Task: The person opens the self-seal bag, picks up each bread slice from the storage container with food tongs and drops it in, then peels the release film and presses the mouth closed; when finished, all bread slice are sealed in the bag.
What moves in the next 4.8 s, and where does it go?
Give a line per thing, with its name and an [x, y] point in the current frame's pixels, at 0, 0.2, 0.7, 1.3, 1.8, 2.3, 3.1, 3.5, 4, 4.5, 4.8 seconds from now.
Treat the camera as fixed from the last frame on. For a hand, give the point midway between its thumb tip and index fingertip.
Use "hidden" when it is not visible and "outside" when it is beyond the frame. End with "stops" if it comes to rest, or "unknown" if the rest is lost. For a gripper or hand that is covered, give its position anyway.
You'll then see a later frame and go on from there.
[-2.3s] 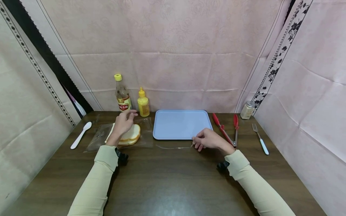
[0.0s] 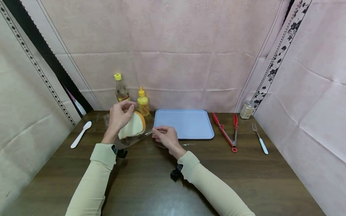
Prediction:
clear self-seal bag with bread slices: [130, 125] [132, 125] [146, 119] [162, 119] [163, 118] [169, 122] [173, 123] [176, 119] [179, 122] [180, 122] [176, 123]
left hand: [134, 105] [133, 104] [132, 98] [140, 101] [144, 100] [152, 100] [150, 98] [150, 97] [149, 98] [153, 98] [149, 95]
right hand: [151, 130] [153, 128] [165, 110] [184, 97] [182, 98] [188, 100] [195, 97] [198, 95] stops

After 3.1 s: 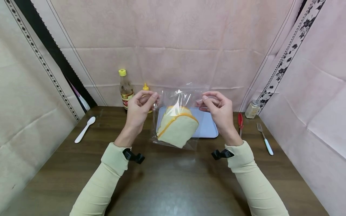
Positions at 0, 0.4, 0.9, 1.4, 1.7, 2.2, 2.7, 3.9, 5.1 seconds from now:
clear self-seal bag with bread slices: [178, 121] [181, 117] [184, 121] [185, 121] [182, 122] [183, 117] [184, 121] [182, 128] [171, 122]
left hand: [155, 95] [155, 94] [154, 96] [158, 95] [154, 93] [154, 93] [152, 92] [147, 101] [141, 97]
right hand: [201, 96] [205, 94] [207, 93] [206, 94] [206, 94] [207, 93] [209, 92] [213, 99] [196, 103]

